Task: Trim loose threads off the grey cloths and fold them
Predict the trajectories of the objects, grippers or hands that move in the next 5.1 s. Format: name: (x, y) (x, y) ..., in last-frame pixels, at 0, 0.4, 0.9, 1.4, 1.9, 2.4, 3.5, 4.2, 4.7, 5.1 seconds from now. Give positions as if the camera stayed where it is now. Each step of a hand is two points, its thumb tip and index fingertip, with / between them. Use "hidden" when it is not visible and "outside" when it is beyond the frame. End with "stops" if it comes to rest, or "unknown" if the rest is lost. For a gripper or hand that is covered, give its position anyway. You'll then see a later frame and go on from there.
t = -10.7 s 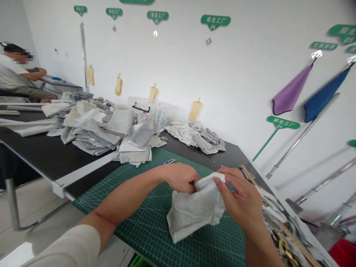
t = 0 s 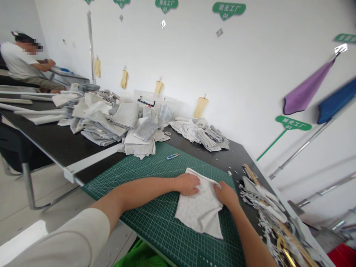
light grey cloth: (200, 204) (200, 203) (201, 203) (201, 202) (202, 204) (202, 211) (195, 200) (203, 211) (200, 207) (200, 209)
right hand: (216, 184)/(218, 188) (218, 185)/(219, 185) (218, 183)/(219, 184) (221, 181)/(222, 182) (226, 192)/(228, 192) (225, 213)/(223, 210) (206, 221)/(200, 214) (216, 229)/(217, 231) (213, 226)/(208, 213) (213, 224)/(208, 214)

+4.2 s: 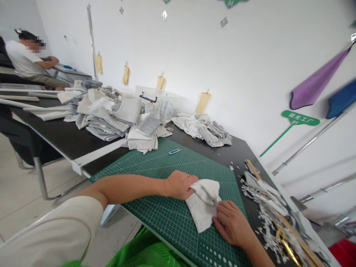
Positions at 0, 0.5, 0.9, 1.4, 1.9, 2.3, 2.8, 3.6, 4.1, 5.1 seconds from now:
light grey cloth: (204, 202) (201, 199) (201, 201) (199, 198) (203, 197) (203, 198) (204, 198) (199, 187) (203, 194) (207, 201)
left hand: (194, 189)/(197, 181) (191, 171)/(186, 176) (188, 171)/(183, 172) (186, 169)/(183, 172) (186, 170)/(184, 172) (185, 171)/(183, 172) (184, 171)/(185, 158) (187, 169)/(190, 158) (192, 195)/(201, 186) (194, 223)/(196, 215)
right hand: (216, 219)/(217, 221) (213, 217)/(209, 204) (213, 214)/(209, 206) (207, 200)/(204, 196) (207, 180)/(211, 170) (199, 168)/(202, 164) (202, 170)/(200, 163) (205, 163)/(204, 158) (216, 183)/(212, 179) (211, 181)/(211, 178)

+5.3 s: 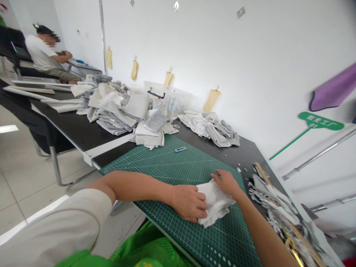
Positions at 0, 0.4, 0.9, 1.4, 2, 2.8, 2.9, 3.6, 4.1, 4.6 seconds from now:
light grey cloth: (214, 202) (213, 202) (215, 201) (214, 200) (210, 203) (208, 186) (207, 187) (211, 172) (214, 173) (209, 174)
left hand: (199, 223)/(203, 216) (198, 226)/(210, 218) (198, 236)/(215, 219) (196, 240)/(216, 221) (199, 242)/(218, 218) (200, 174)/(200, 173) (200, 172)/(200, 173) (198, 155)/(197, 157) (202, 166)/(205, 162) (198, 162)/(200, 162)
right hand: (214, 174)/(214, 172) (215, 178)/(213, 178) (217, 177)/(216, 179) (218, 176)/(216, 174) (204, 184)/(203, 179) (213, 178)/(213, 174) (212, 179)/(212, 173) (227, 176)/(230, 174) (233, 169)/(236, 166) (223, 171)/(222, 172)

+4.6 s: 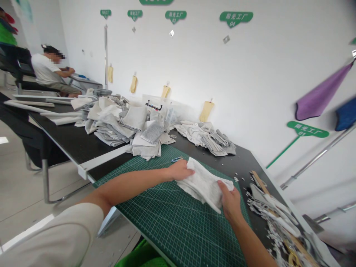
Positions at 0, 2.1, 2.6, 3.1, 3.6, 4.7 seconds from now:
light grey cloth: (205, 184) hidden (181, 133) (186, 133) (170, 141) (170, 143)
right hand: (218, 181)/(218, 182) (210, 188)/(208, 190) stops

